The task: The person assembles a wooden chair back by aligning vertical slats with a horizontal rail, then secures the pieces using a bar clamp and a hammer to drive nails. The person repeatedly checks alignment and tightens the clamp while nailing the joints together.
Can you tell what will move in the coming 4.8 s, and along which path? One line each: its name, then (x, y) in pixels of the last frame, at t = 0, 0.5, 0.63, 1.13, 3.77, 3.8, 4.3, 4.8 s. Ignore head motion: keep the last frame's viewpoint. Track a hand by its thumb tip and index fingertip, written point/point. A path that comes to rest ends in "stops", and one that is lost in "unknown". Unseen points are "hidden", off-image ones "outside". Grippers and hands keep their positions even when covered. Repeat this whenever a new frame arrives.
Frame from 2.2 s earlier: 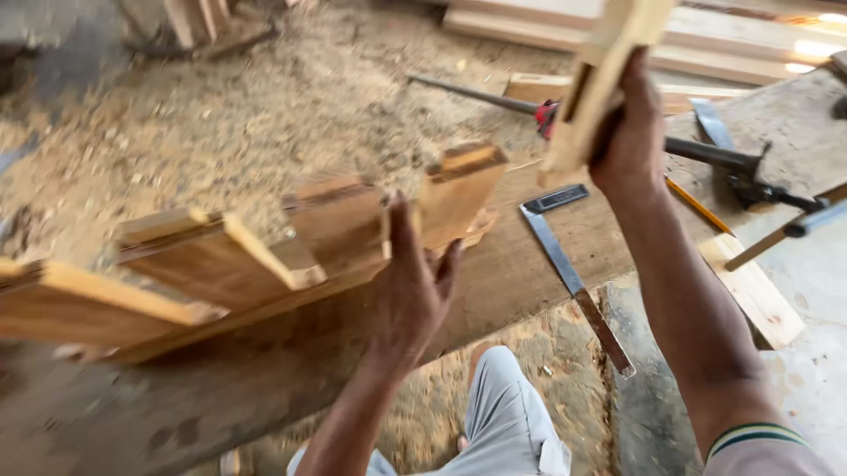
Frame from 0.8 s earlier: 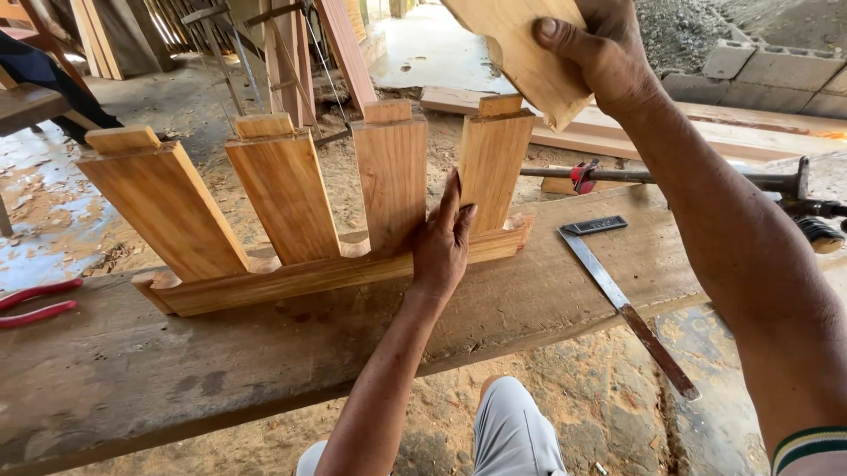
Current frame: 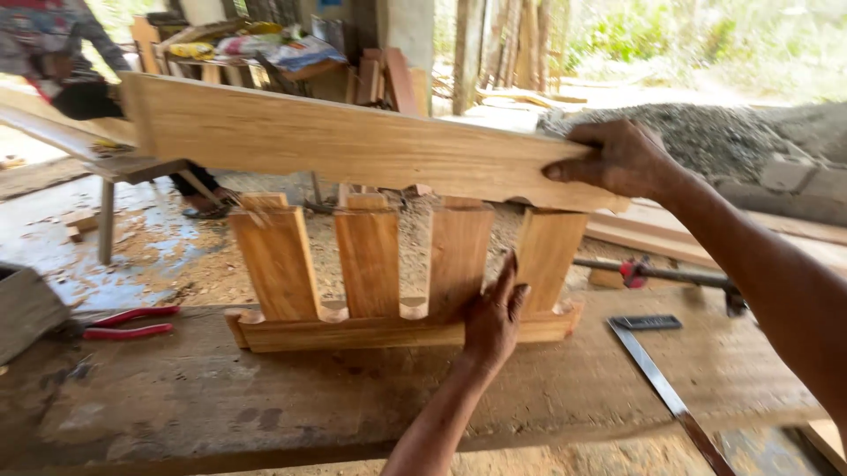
scalloped wooden rail with mortises: (364, 143) (391, 135) (391, 119) (377, 116) hidden hidden hidden (427, 181)
wooden rail with upright slats: (404, 332) (381, 321) (381, 321) (376, 319) stops
left hand: (524, 292)/(507, 255) (447, 246)/(420, 216) (447, 237)/(415, 206) (437, 237)/(424, 210) (252, 182)/(237, 169) (233, 181)/(225, 174) unknown
right hand: (549, 179)/(568, 161) (555, 172)/(571, 148) (551, 159)/(569, 140) (547, 152)/(564, 138) unknown

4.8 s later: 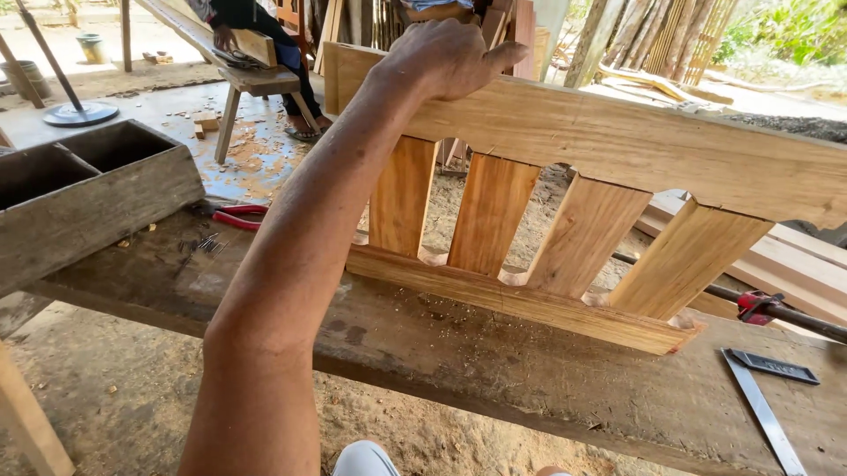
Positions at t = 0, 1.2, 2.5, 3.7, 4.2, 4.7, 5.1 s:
scalloped wooden rail with mortises: (602, 139) (610, 138) (645, 89) outside outside stops
wooden rail with upright slats: (516, 301) (556, 316) (535, 308) hidden (516, 348) stops
left hand: (521, 48)/(469, 88) (415, 191)/(417, 186) (413, 184)/(418, 185) unknown
right hand: (741, 177)/(781, 106) (656, 150)/(714, 148) (691, 126)/(735, 146) outside unknown

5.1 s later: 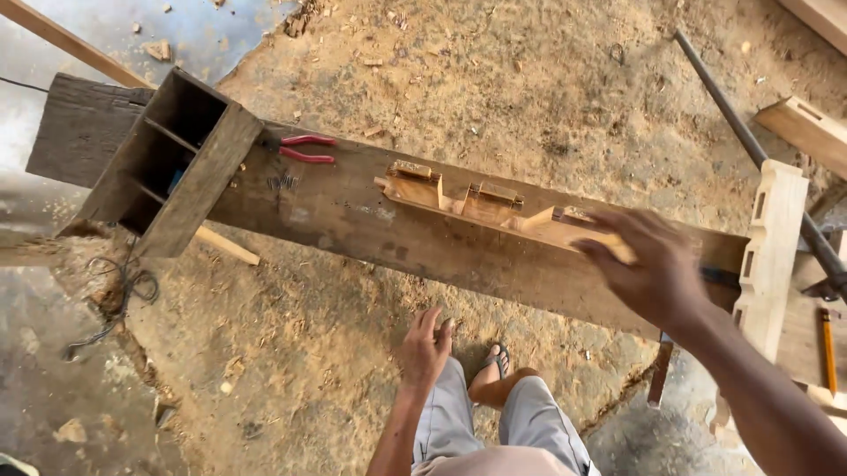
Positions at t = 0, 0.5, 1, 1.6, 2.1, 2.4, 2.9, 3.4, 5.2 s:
short wooden slat with tenons: (490, 204) (489, 198) (493, 193) (479, 190) (519, 246) (502, 311) (584, 297) (641, 319) (641, 319)
wooden rail with upright slats: (510, 225) (509, 215) (507, 213) (503, 203) (499, 220) (498, 228) (521, 233) stops
chisel with black-wrapped handle: (821, 377) (821, 377) (821, 377) (821, 377) (821, 377) (821, 377) (821, 377) (821, 377) (750, 408)
left hand: (448, 317)/(439, 302) (459, 243)/(439, 207) (456, 240)/(449, 201) (450, 223)/(451, 193) (449, 238)/(450, 205) (450, 240)/(456, 206) (494, 308)/(506, 276) (564, 410)/(561, 385) outside
right hand: (582, 248)/(592, 208) (480, 215)/(490, 192) (481, 204)/(488, 191) (483, 205)/(486, 187) (555, 263)/(565, 259) (540, 329)/(537, 327) (623, 330)/(635, 330) outside unknown

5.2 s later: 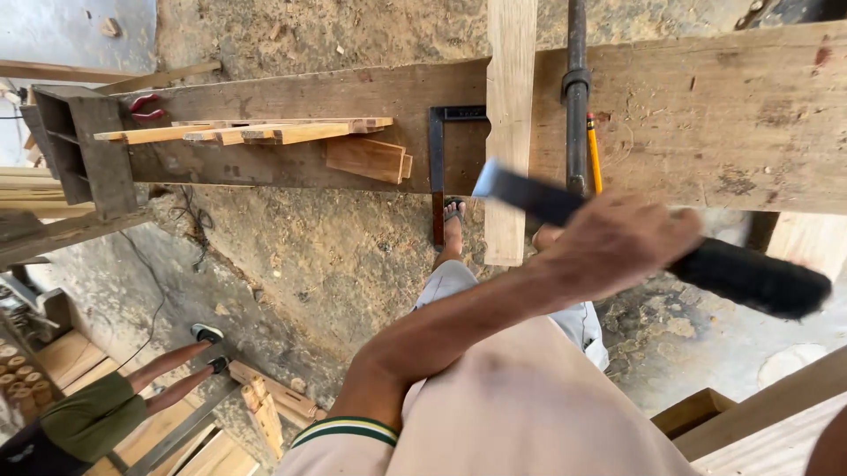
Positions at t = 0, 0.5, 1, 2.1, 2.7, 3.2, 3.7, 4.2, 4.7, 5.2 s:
chisel with black-wrapped handle: (655, 241) (365, 246) (347, 184) (224, 224) (453, 64) (436, 114) (430, 115) (424, 111) (419, 106) (418, 93)
claw hammer: hidden hidden hidden (485, 345) (445, 357) (440, 356) (476, 226) (414, 137) (404, 168) (379, 138)
left hand: (666, 234)/(681, 215) (374, 244)/(378, 216) (341, 197)/(334, 158) (155, 389)/(152, 340) (348, 174)/(359, 128) (349, 175)/(352, 155) (344, 171)/(347, 146) (329, 178)/(346, 148) (334, 173)/(352, 146) (335, 180)/(354, 144)

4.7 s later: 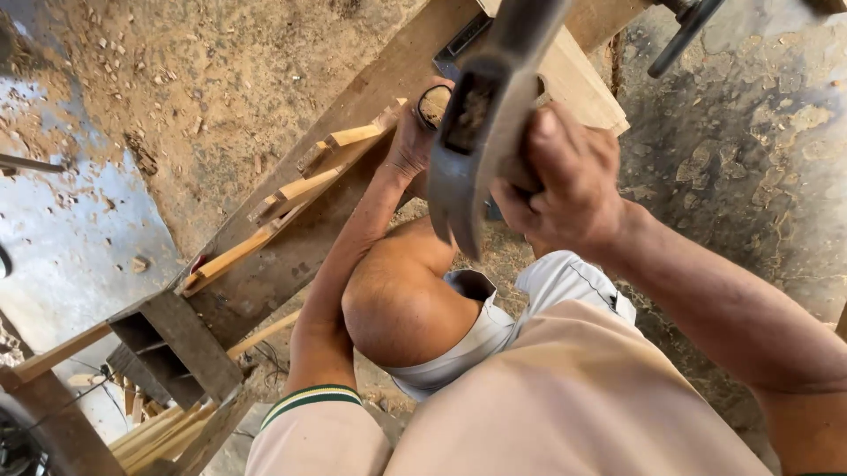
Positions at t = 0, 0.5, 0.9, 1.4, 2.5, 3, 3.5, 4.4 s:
chisel with black-wrapped handle: (434, 106) (432, 93) (431, 81) (460, 99) (448, 120) (444, 99) (440, 75) (460, 87)
claw hammer: (487, 119) (450, 126) (552, 154) (575, 205) (513, 113) (456, 118) (546, 133) (557, 137)
left hand: (461, 143)/(456, 114) (464, 150)/(453, 116) (466, 73)/(451, 62) (487, 121)/(475, 116) (475, 135)/(466, 112) (473, 153)/(466, 127) (473, 78)/(456, 59) (488, 108)/(475, 95)
right hand: (488, 163)/(503, 113) (494, 169)/(458, 118) (566, 211)/(562, 148) (583, 253)/(593, 190) (542, 164)/(549, 91) (502, 168)/(482, 114) (559, 192)/(561, 126) (570, 197)/(578, 121)

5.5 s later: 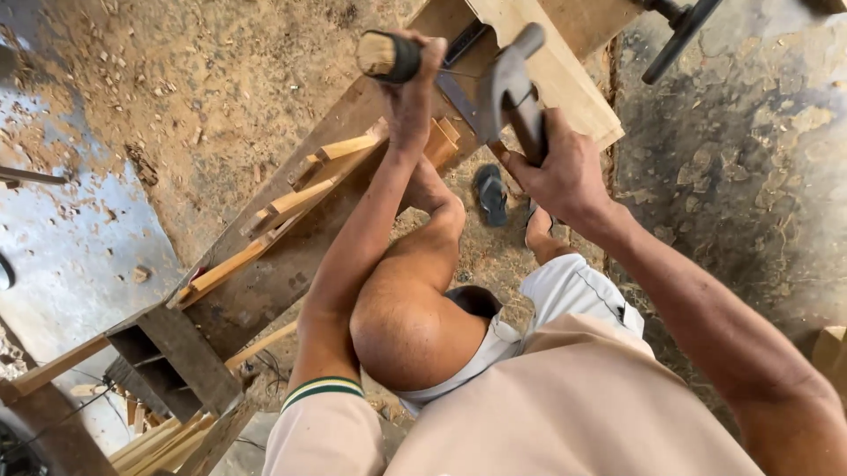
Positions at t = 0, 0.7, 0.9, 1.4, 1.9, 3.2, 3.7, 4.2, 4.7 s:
short wooden slat with tenons: (439, 141) (435, 140) (430, 135) (424, 126) (454, 82) (432, 65) (442, 97) (442, 98) (440, 149)
chisel with black-wrapped handle: (394, 58) (551, 168) (562, 195) (557, 202) (560, 207) (558, 188) (567, 185) stops
claw hammer: (516, 95) (597, 195) (604, 224) (602, 227) (600, 239) (601, 219) (608, 216) stops
left hand: (444, 59)/(430, 50) (450, 160)/(423, 108) (448, 152)/(423, 113) (449, 136)/(415, 98) (456, 72)/(425, 34) (446, 94)/(408, 24) (426, 80)/(432, 46) (425, 82)/(430, 42) (388, 114)/(458, 80)
right hand: (506, 159)/(533, 121) (578, 228)/(595, 200) (589, 255)/(605, 230) (593, 255)/(608, 232) (589, 260)/(599, 232) (588, 244)/(598, 218) (594, 241)/(605, 218) stops

